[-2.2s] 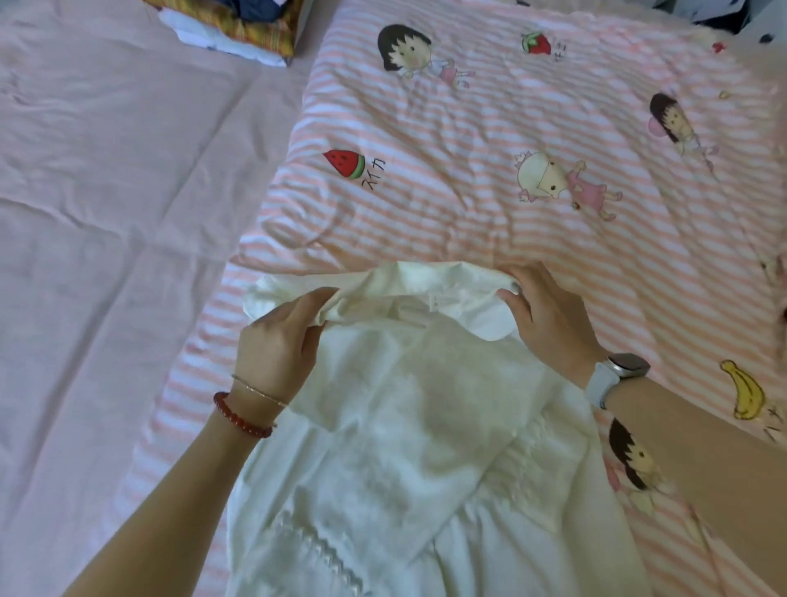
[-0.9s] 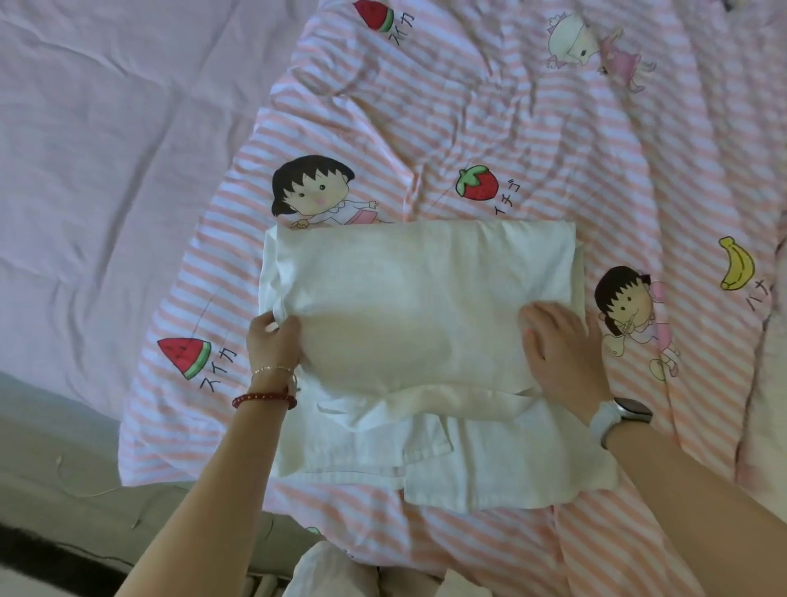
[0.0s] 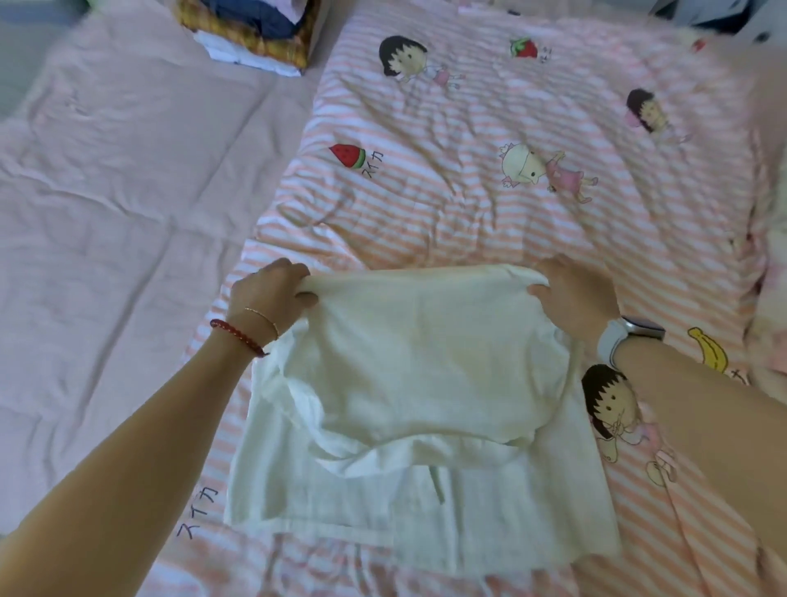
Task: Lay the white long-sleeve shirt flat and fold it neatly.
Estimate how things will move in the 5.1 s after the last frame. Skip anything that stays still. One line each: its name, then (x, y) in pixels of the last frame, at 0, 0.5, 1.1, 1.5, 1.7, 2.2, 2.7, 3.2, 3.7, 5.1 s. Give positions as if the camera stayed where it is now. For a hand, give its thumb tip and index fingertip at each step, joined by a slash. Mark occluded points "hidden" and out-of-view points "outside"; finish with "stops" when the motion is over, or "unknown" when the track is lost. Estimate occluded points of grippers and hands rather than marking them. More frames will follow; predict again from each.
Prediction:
white long-sleeve shirt: (424, 406) (424, 391) (413, 391) (423, 393) (407, 392) (417, 399) (327, 404) (326, 395) (337, 399) outside
left hand: (309, 287)/(305, 276) (283, 432)/(297, 418) (341, 354)/(329, 319) (423, 389)/(411, 352) (460, 414)/(449, 372) (427, 390)/(429, 368) (283, 374)/(293, 389) (264, 376)/(250, 366) (280, 372)/(279, 383) outside
right hand: (532, 275)/(535, 261) (574, 439)/(564, 429) (465, 365)/(460, 333) (569, 375)/(571, 399) (551, 383)/(561, 403) (538, 370)/(541, 376) (367, 393)/(358, 373) (377, 398)/(380, 365) (398, 385)/(402, 399) outside

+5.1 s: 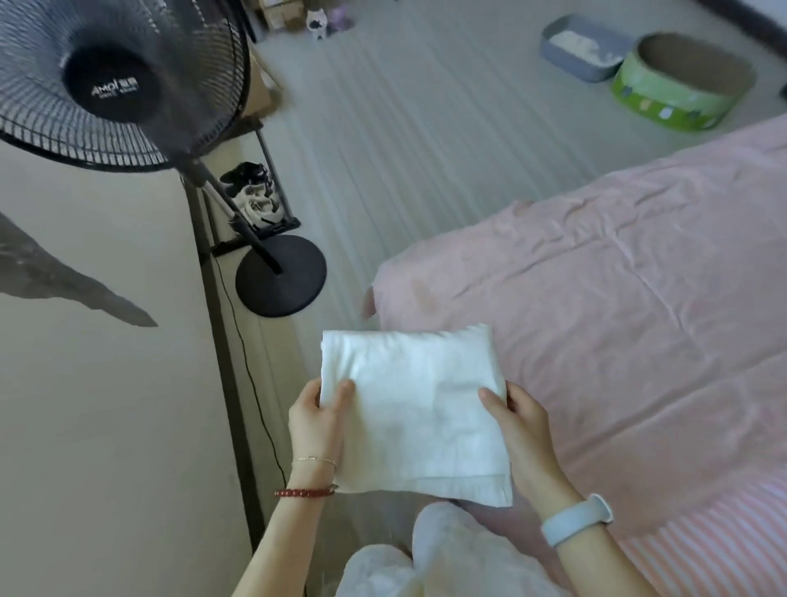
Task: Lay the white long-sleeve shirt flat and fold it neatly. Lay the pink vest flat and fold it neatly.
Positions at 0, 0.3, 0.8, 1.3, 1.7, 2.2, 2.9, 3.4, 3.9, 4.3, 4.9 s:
white long-sleeve shirt: (416, 412) (389, 291) (366, 160) (431, 77) (530, 30) (689, 18) outside outside outside outside outside
left hand: (346, 382)/(344, 401) (321, 253)/(321, 266) (311, 106)/(308, 119) (401, 17)/(397, 19) outside outside outside outside outside outside (688, 86)/(693, 104)
right hand: (479, 390)/(476, 393) (440, 254)/(439, 261) (402, 126)/(400, 132) (470, 42)/(465, 49) outside outside outside outside outside outside (582, 81)/(579, 99)

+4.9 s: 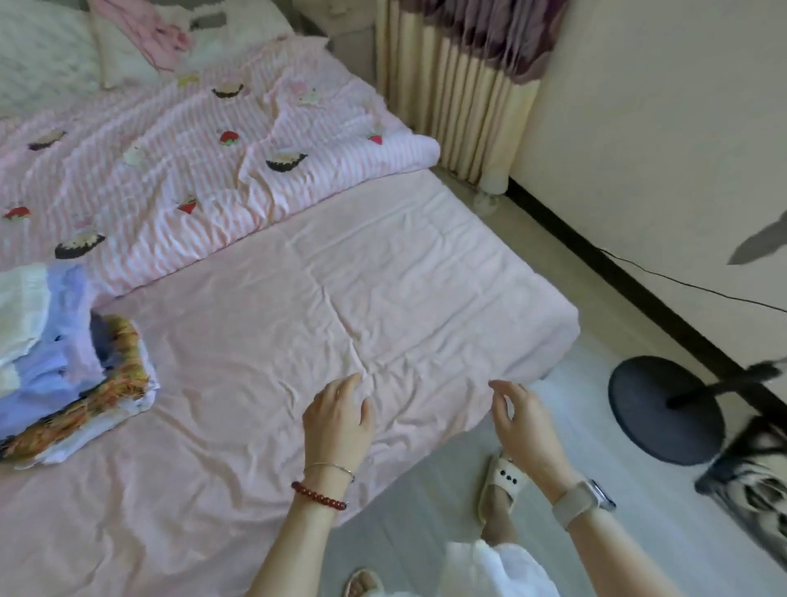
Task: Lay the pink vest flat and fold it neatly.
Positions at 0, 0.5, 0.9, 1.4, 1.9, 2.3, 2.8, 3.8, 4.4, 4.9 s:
pink sleeveless vest: (148, 31) (148, 31) (148, 31) (148, 31) (148, 31) (148, 31) (148, 31) (192, 0) (297, 86) (307, 114)
left hand: (362, 397)/(357, 374) (621, 254)/(612, 241) (626, 176)/(617, 171) (547, 76)/(535, 73) (426, 27)/(412, 26) outside outside outside (290, 74)/(285, 93) (309, 106)/(316, 122)
right hand: (498, 396)/(489, 382) (709, 285)/(693, 281) (696, 189)/(683, 193) (598, 71)/(592, 78) (461, 11)/(451, 15) outside outside outside (272, 54)/(268, 66) (303, 84)/(301, 98)

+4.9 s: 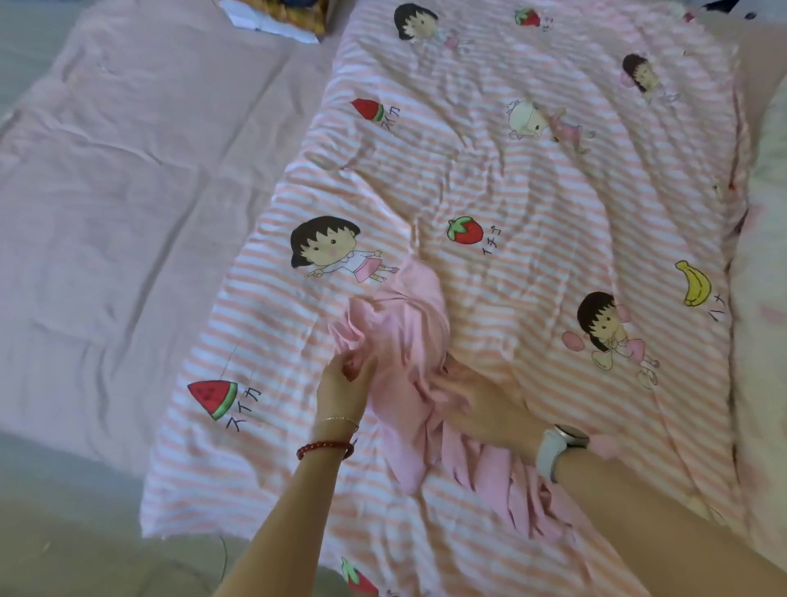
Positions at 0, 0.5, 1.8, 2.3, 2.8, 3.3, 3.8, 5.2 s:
pink sleeveless vest: (418, 388) (440, 399) (458, 402) (470, 402) (470, 425) (468, 411) (484, 368) outside
left hand: (372, 359)/(352, 355) (317, 334)/(322, 335) (377, 397)/(375, 379) (435, 321)/(429, 306) (356, 397)/(363, 392) (322, 352)/(314, 352) (339, 164)/(345, 142) unknown
right hand: (436, 403)/(427, 381) (405, 297)/(412, 285) (499, 327)/(494, 316) (522, 345)/(516, 330) (476, 346)/(460, 341) (533, 313)/(512, 287) (638, 149)/(629, 143) unknown

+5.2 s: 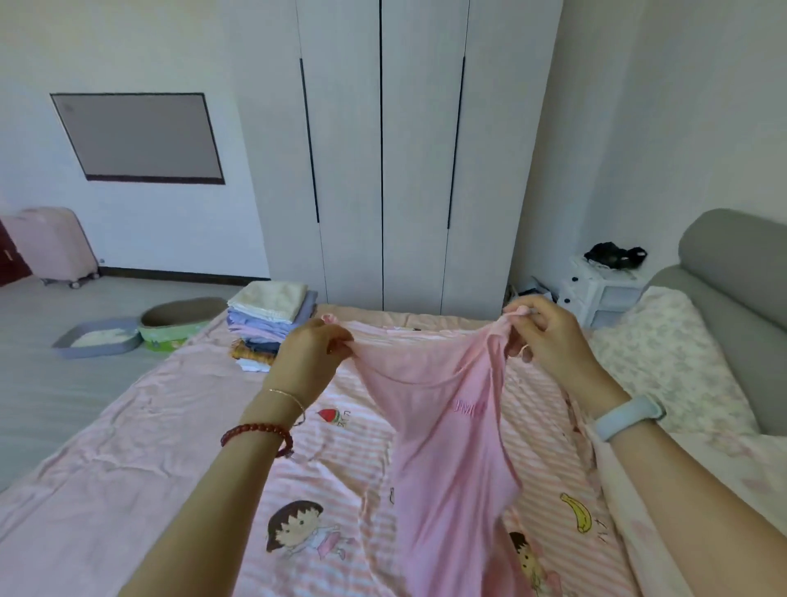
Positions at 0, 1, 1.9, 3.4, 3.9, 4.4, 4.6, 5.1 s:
pink sleeveless vest: (449, 449) (499, 302) (417, 489) (415, 574) outside outside stops
left hand: (344, 343)/(347, 332) (309, 108)/(292, 94) (359, 377)/(352, 358) outside outside outside outside (362, 460)/(357, 443)
right hand: (515, 317)/(505, 317) (715, 62)/(670, 33) (446, 374)/(445, 362) outside outside outside outside (435, 462)/(435, 444)

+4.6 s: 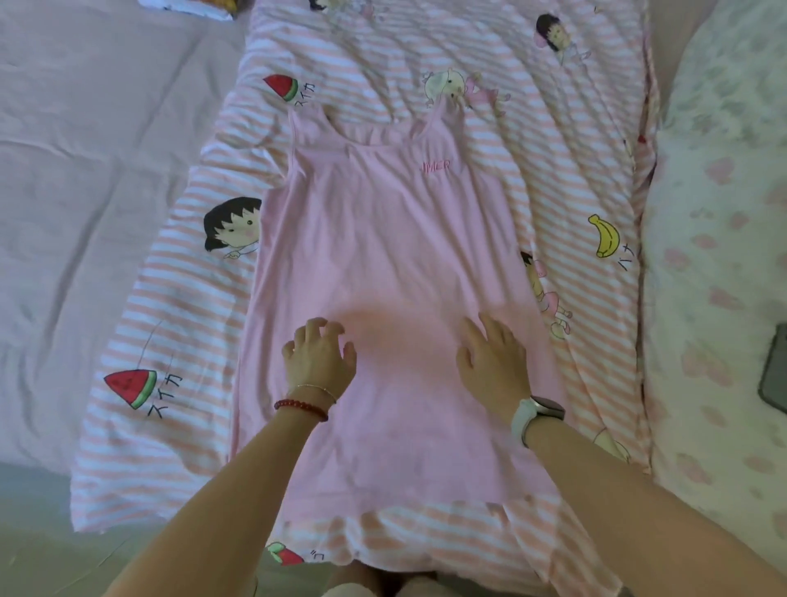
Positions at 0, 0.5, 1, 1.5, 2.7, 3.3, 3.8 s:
pink sleeveless vest: (396, 320) (396, 320) (393, 293) (400, 295) (400, 362) (411, 407) (422, 415)
left hand: (346, 340)/(339, 327) (330, 157)/(323, 132) (305, 111)/(298, 112) (302, 105)/(298, 101) (318, 494)/(311, 497) (272, 284)/(258, 291) (222, 296)/(214, 291)
right hand: (464, 344)/(464, 316) (433, 167)/(437, 143) (446, 106)/(447, 105) (470, 110)/(479, 109) (537, 491)/(538, 486) (410, 317)/(408, 287) (403, 311)/(401, 285)

